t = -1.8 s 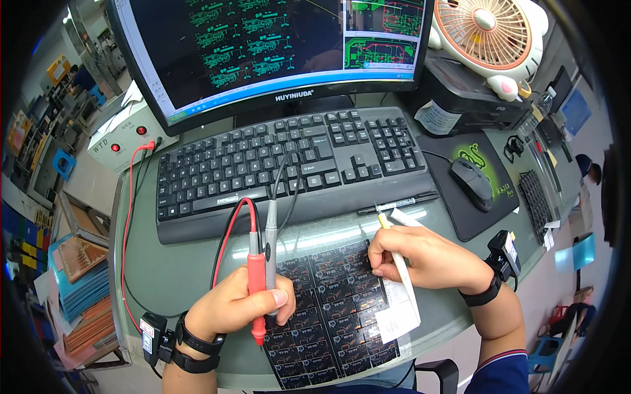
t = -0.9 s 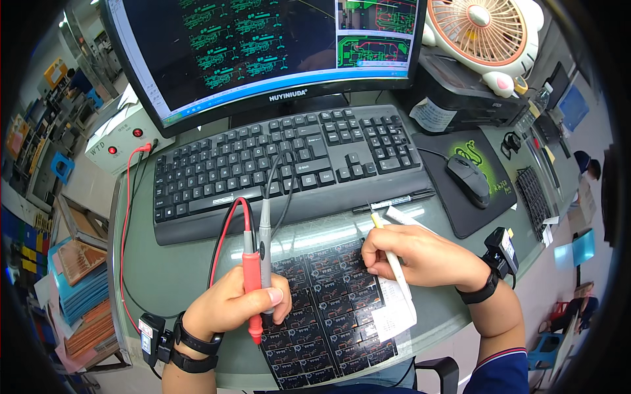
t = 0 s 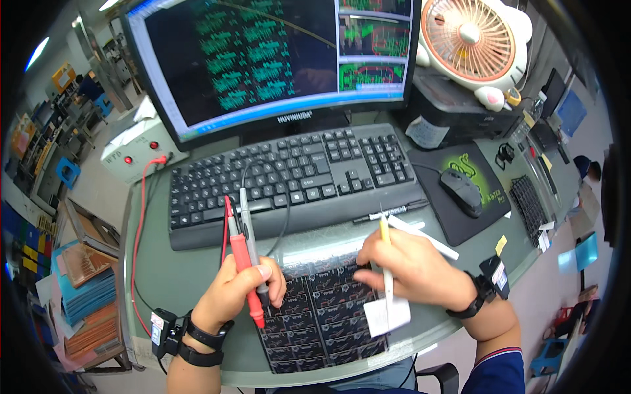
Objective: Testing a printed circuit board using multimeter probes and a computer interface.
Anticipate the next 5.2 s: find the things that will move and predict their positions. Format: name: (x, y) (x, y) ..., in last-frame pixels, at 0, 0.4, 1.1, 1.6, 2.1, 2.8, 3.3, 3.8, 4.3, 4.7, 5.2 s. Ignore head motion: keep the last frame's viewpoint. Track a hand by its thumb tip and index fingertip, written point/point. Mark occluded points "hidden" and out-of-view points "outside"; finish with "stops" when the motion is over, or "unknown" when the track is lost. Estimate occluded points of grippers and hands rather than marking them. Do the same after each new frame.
red multimeter probe: (246, 274) (251, 267) (218, 239) (200, 234) (274, 294) (230, 267) (276, 280) (239, 264) (246, 265) (251, 270) (254, 274)
gray multimeter probe: (251, 246) (253, 237) (200, 213) (178, 212) (276, 260) (237, 236) (288, 252) (240, 239) (239, 244) (244, 250) (240, 246)
white craft knife with yellow tip: (387, 273) (384, 282) (361, 354) (386, 327) (477, 259) (428, 219) (389, 263) (398, 271) (394, 280) stops
black circuit board panel: (317, 315) (315, 315) (325, 328) (325, 292) (387, 244) (330, 303) (340, 322) (339, 333) (342, 338) stops
left hand: (272, 273)/(273, 297) (267, 259)/(273, 282) (220, 222)/(243, 234) (196, 216)/(225, 226) (291, 291)/(333, 279) (246, 252)/(263, 285) (296, 284)/(301, 301) (252, 245)/(274, 271) (273, 262)/(283, 256) (282, 271)/(286, 259) (286, 278)/(282, 266)
right hand: (363, 279)/(367, 261) (362, 287)/(365, 266) (355, 371)/(336, 353) (363, 309)/(347, 305) (452, 213)/(438, 200) (399, 198)/(380, 202) (358, 275)/(355, 264) (361, 291)/(356, 281) (367, 297)/(362, 283) stops

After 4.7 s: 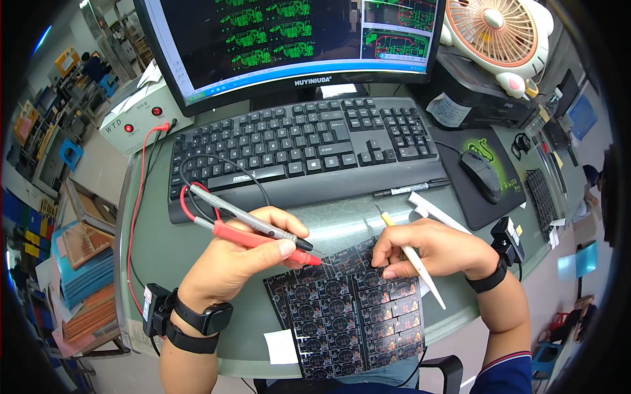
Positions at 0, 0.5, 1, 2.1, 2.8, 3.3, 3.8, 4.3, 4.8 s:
red multimeter probe: (259, 242) (262, 247) (267, 256) (271, 257) (264, 253) stops
left hand: (296, 243)/(299, 231) (300, 253)/(295, 239) (306, 266)/(302, 251) (311, 269)/(304, 256) (300, 265)/(294, 247) (302, 266)/(294, 248) (304, 261)/(294, 243) (305, 261)/(291, 238) (307, 256)/(297, 244)
right hand: (387, 280)/(381, 264) (387, 277)/(381, 263) (387, 277)/(381, 261) (385, 276)/(380, 258) (387, 266)/(384, 249) (387, 269)/(383, 251) stops

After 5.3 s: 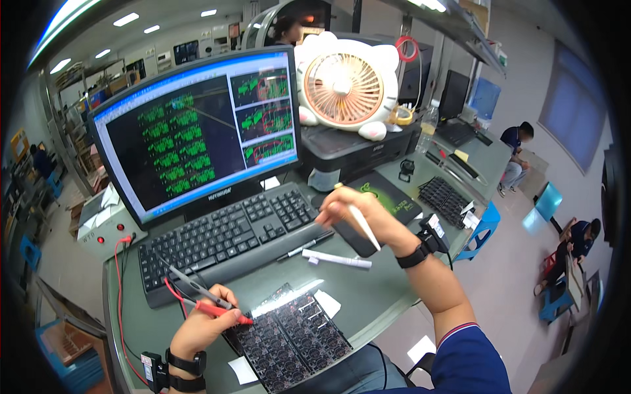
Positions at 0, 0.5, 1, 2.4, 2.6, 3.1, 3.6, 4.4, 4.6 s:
red multimeter probe: (219, 312) (227, 306) (228, 305) (229, 299) (231, 305) (222, 312) (213, 312) (216, 318) (216, 317)
gray multimeter probe: (199, 288) (210, 284) (210, 281) (210, 282) (235, 273) (293, 281) (299, 291) stops
white craft knife with yellow tip: (360, 219) (379, 217) (376, 220) (245, 287) (254, 288) (309, 290) (310, 299) stops
left hand: (241, 313)/(235, 306) (248, 308)/(243, 303) (248, 307)/(243, 302) (248, 306)/(248, 303) (249, 308)/(249, 299) (244, 312)/(240, 307) (236, 311)/(226, 312) (242, 319)/(228, 310) unknown
right hand: (333, 207)/(330, 210) (365, 218)/(368, 199) (364, 224)/(362, 208) (223, 302)/(218, 283) (234, 296)/(241, 282) (280, 302)/(283, 297) (282, 315)/(283, 306) (281, 314)/(281, 305) unknown

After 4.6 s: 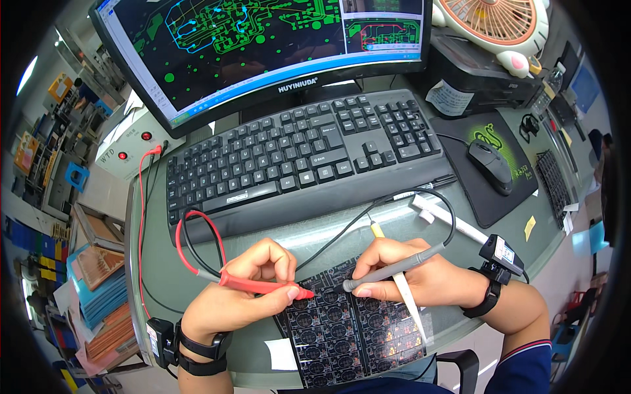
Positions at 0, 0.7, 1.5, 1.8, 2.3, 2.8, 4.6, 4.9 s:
red multimeter probe: (261, 287) (263, 287) (265, 291) (264, 288) (271, 286) (277, 276) (268, 293) (267, 293)
gray multimeter probe: (393, 269) (392, 269) (391, 271) (388, 268) (382, 263) (380, 252) (399, 276) (396, 277)
white craft knife with yellow tip: (401, 282) (400, 283) (396, 286) (394, 285) (391, 284) (390, 274) (401, 291) (400, 292)

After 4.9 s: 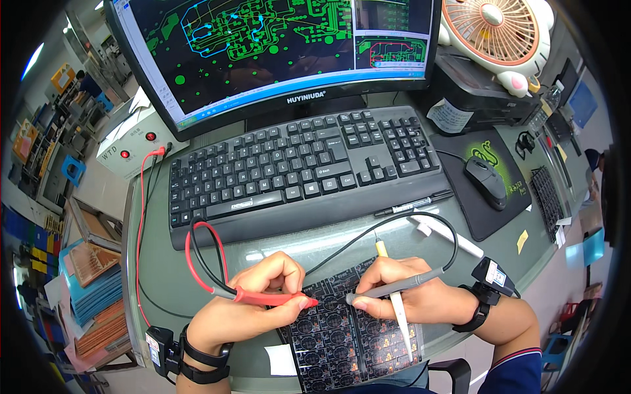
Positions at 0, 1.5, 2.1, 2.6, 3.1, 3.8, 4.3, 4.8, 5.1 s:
red multimeter probe: (269, 299) (277, 288) (281, 275) (288, 275) (283, 274) (280, 301) (254, 286) (272, 277) (275, 277)
gray multimeter probe: (394, 287) (383, 260) (267, 244) (277, 242) (273, 241) (275, 255) (248, 244) (272, 237) (275, 238)
white craft knife with yellow tip: (397, 300) (388, 287) (434, 156) (400, 144) (457, 224) (397, 254) (399, 274) (379, 280) (381, 278)
white marker pen: (447, 234) (447, 234) (447, 234) (447, 234) (443, 226) (366, 260) (386, 265) (372, 269) (375, 267)
left hand: (308, 303)/(289, 292) (307, 296)/(308, 271) (313, 289)/(313, 276) (316, 287)/(316, 278) (315, 287)/(315, 275) (310, 297)/(326, 318) (283, 276)/(295, 308) (296, 269)/(305, 295) (298, 271)/(307, 296)
right hand: (356, 309)/(367, 294) (346, 286)/(358, 270) (409, 126)/(396, 130) (382, 131)/(382, 125) (447, 231)/(447, 211) (346, 253)/(354, 236) (352, 264)/(364, 257) (341, 276)/(357, 268) (342, 278)/(357, 268)

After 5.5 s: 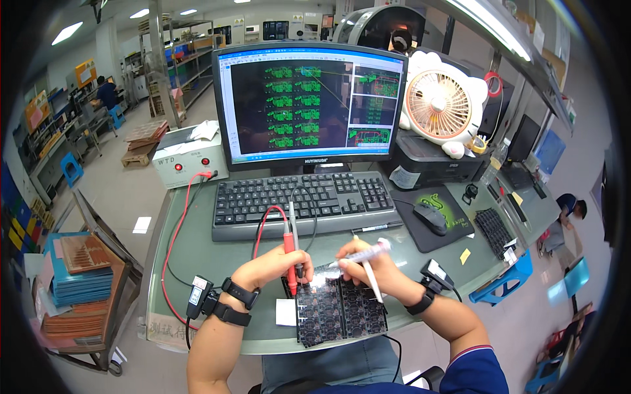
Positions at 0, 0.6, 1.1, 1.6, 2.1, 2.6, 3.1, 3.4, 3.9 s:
red multimeter probe: (290, 262) (259, 232) (298, 272) (282, 258) (314, 289) (318, 289) (316, 289) (311, 291) (308, 288)
gray multimeter probe: (295, 235) (250, 215) (288, 242) (268, 231) (328, 263) (331, 265) (330, 264) (326, 267) (322, 261)
white craft knife with yellow tip: (370, 272) (388, 311) (432, 241) (421, 260) (424, 252) (379, 275) (389, 274) (401, 263) (400, 260)
black circuit board panel: (341, 306) (343, 300) (374, 212) (339, 242) (353, 310) stops
white marker pen: (363, 255) (381, 325) (433, 230) (424, 244) (412, 239) (374, 262) (382, 258) (384, 253) (381, 252)
left hand: (306, 258)/(308, 278) (260, 208)/(277, 228) (307, 254)/(333, 277) (288, 236)/(308, 259) (335, 287)/(324, 305) (340, 287)/(328, 307) (337, 289)/(325, 307) (332, 293)/(317, 310) (330, 288)/(315, 305)
right hand: (340, 263)/(339, 261) (377, 321)/(362, 311) (410, 222)/(408, 211) (409, 233)/(406, 220) (397, 239)/(382, 255) (354, 276)/(362, 270) (360, 272)/(366, 267) (372, 259)/(369, 259) (369, 256)/(365, 257)

